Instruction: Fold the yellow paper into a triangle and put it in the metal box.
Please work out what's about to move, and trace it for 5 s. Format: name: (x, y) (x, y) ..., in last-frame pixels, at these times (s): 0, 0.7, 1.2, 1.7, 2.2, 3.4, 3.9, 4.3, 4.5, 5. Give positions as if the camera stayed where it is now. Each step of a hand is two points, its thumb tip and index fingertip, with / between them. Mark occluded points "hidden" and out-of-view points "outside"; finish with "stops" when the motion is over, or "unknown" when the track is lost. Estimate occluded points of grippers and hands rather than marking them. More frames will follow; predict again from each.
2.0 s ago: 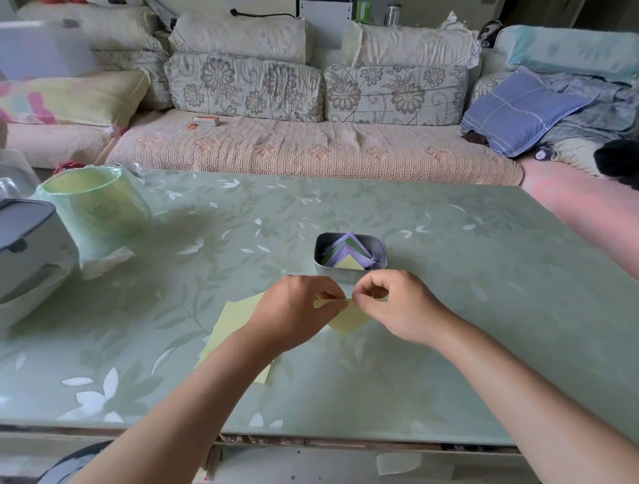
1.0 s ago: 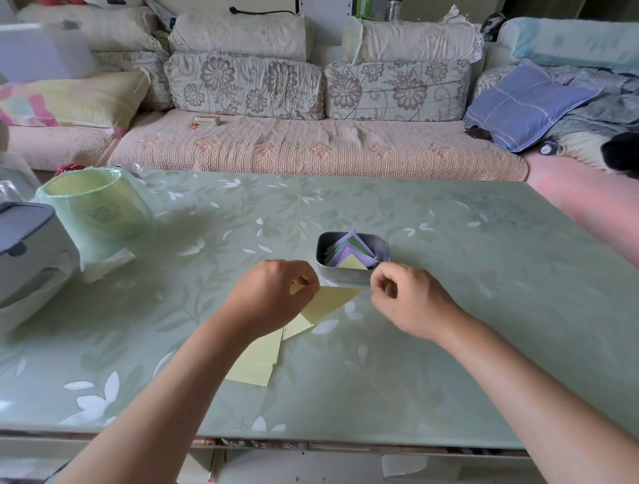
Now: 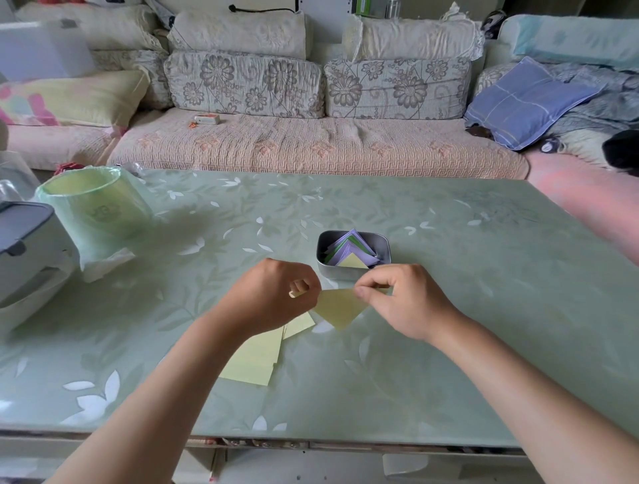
yellow paper sheet: (338, 305) (341, 311) (332, 293) (337, 292) (338, 280) (352, 298) (357, 304) (357, 317) (356, 330) (355, 334)
left hand: (311, 292)/(314, 297) (342, 293)/(342, 296) (322, 274)/(324, 281) (328, 288)/(329, 293) (335, 292)/(338, 289) (339, 291)/(344, 278) (339, 300)/(342, 287) (340, 303)/(340, 302) (337, 317)/(340, 320) (338, 324)/(351, 326)
right hand: (359, 290)/(357, 296) (352, 297)/(351, 303) (350, 291)/(352, 295) (374, 289)/(347, 263) (347, 289)/(351, 294) (353, 293)/(358, 292) (361, 298)/(358, 295) (352, 308)/(356, 306) (350, 319)/(354, 319) (343, 321)/(350, 310)

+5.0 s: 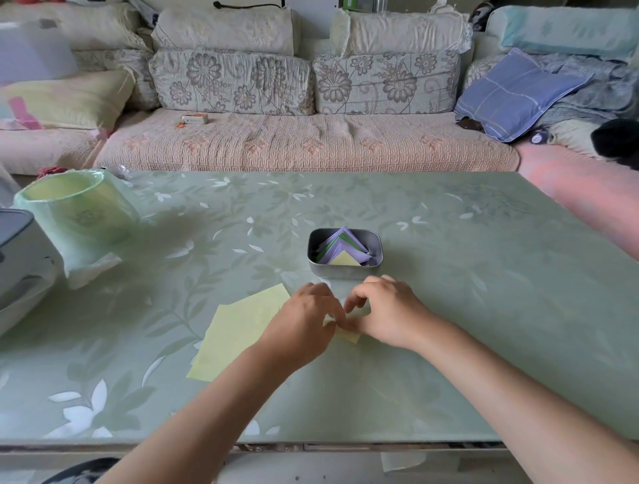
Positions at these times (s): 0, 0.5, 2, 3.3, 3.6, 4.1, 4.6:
yellow paper sheet: (348, 332) (356, 322) (354, 327) (339, 315) (340, 318) (332, 301) (332, 300)
left hand: (330, 324)/(344, 325) (328, 342)/(363, 331) (338, 358)/(358, 353) (335, 298)/(337, 306) (338, 298)/(340, 305) (322, 289)/(326, 296) (320, 287)/(327, 291)
right hand: (336, 320)/(343, 308) (357, 322)/(356, 307) (370, 310)/(367, 308) (350, 298)/(352, 300) (352, 298)/(352, 302) (367, 292)/(369, 296) (349, 288)/(352, 292)

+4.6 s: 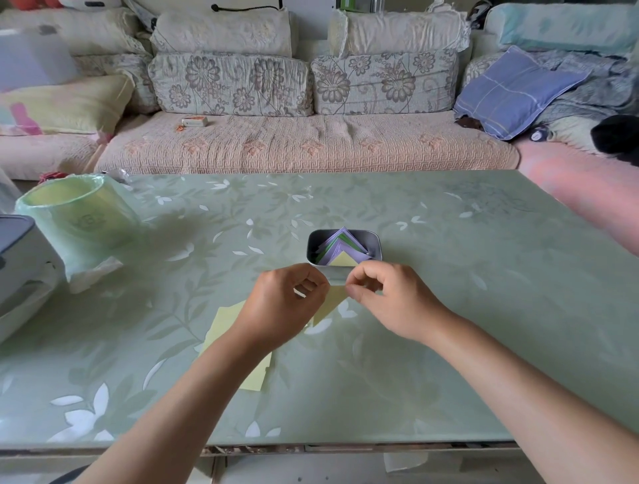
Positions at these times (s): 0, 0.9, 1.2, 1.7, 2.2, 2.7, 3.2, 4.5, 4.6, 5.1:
yellow paper sheet: (332, 301) (336, 284) (334, 284) (344, 302) (353, 279) (346, 298) (344, 302) (343, 258) stops
left hand: (319, 288)/(326, 293) (309, 279)/(317, 277) (324, 273)/(328, 276) (332, 290)/(334, 300) (306, 296)/(312, 299) (341, 286)/(341, 289) (335, 286)/(336, 292) (319, 265)/(313, 245) (320, 264)/(316, 252) (320, 268)/(317, 257)
right hand: (348, 289)/(351, 292) (361, 277)/(366, 283) (350, 281)/(356, 289) (344, 280)/(347, 290) (364, 259)/(365, 271) (343, 279)/(345, 288) (348, 283)/(350, 292) (350, 255)/(351, 255) (349, 259)/(352, 262) (344, 250)/(357, 251)

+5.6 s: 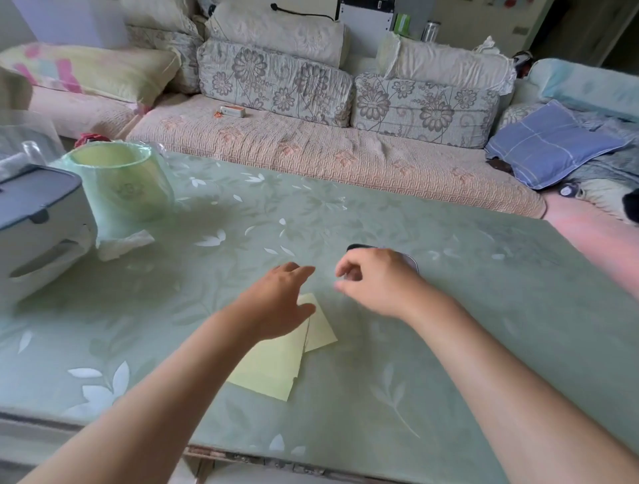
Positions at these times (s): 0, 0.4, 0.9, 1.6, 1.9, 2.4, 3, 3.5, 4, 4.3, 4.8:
yellow paper sheet: (273, 354) (257, 347) (250, 346) (269, 326) (309, 309) (367, 305) (399, 315) (398, 318) (398, 325) (396, 323) (403, 320)
left hand: (317, 302)/(314, 261) (274, 371)/(271, 287) (276, 370)/(275, 298) (283, 298)/(277, 293) (299, 286)/(303, 283) (343, 291)/(344, 302) (380, 305)/(375, 316) (378, 304)/(375, 295) (375, 303)/(385, 301) (373, 303)/(371, 294) (383, 299)/(378, 295)
right hand: (336, 282)/(340, 276) (274, 351)/(287, 294) (274, 352)/(282, 309) (301, 303)/(307, 310) (363, 319)/(329, 275) (362, 306)/(369, 313) (384, 303)/(390, 303) (381, 308)/(380, 301) (381, 309)/(371, 316) (381, 305)/(368, 308) (381, 306)/(376, 298)

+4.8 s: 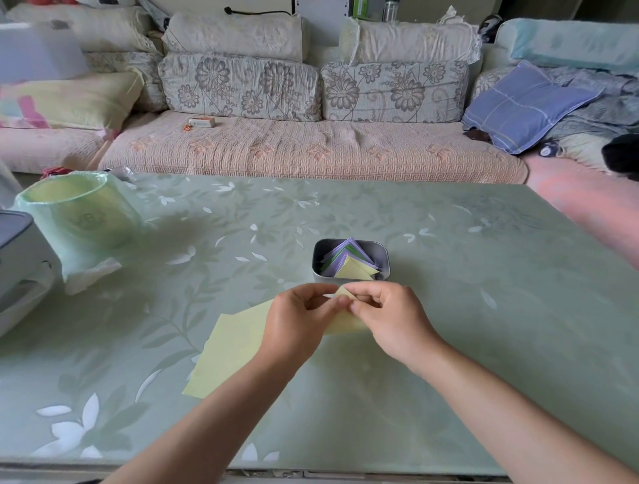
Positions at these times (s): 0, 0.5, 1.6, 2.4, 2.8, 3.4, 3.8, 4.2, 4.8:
yellow paper sheet: (342, 315) (344, 316) (347, 340) (343, 342) (345, 340) (343, 338) (342, 343) (337, 344) (342, 341)
left hand: (345, 293)/(342, 289) (337, 300)/(343, 287) (334, 321)/(329, 331) (345, 352)/(351, 336) (348, 379)/(349, 361) (352, 389)/(359, 354) (331, 366)/(322, 369) (302, 370)/(292, 379) (336, 381)/(344, 354)
right hand: (346, 299)/(337, 293) (358, 301)/(346, 312) (347, 316)/(350, 328) (348, 322)/(333, 321) (345, 337)/(337, 321) (371, 368)/(362, 371) (372, 372)/(364, 375) (364, 364)/(350, 362) (364, 370)/(342, 356)

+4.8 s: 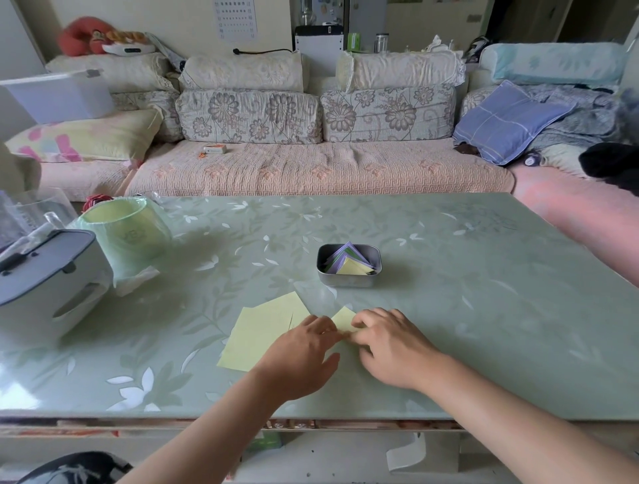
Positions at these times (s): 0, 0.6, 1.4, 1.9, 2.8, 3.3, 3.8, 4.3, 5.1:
yellow paper sheet: (342, 322) (356, 325) (353, 327) (346, 319) (342, 309) (335, 311) (314, 293) (329, 302) (337, 298)
left hand: (338, 352)/(345, 333) (352, 346)/(359, 329) (348, 334)/(351, 304) (348, 339)/(350, 292) (336, 294)/(338, 296) (333, 291)/(334, 294) (303, 276)/(304, 280) (329, 290)/(331, 291) (300, 274)/(304, 271)
right hand: (360, 344)/(343, 336) (388, 336)/(380, 338) (366, 330)/(366, 324) (363, 314)/(362, 301) (344, 294)/(345, 298) (349, 302)/(354, 303) (362, 287)/(365, 287) (334, 288)/(341, 295) (354, 280)/(354, 287)

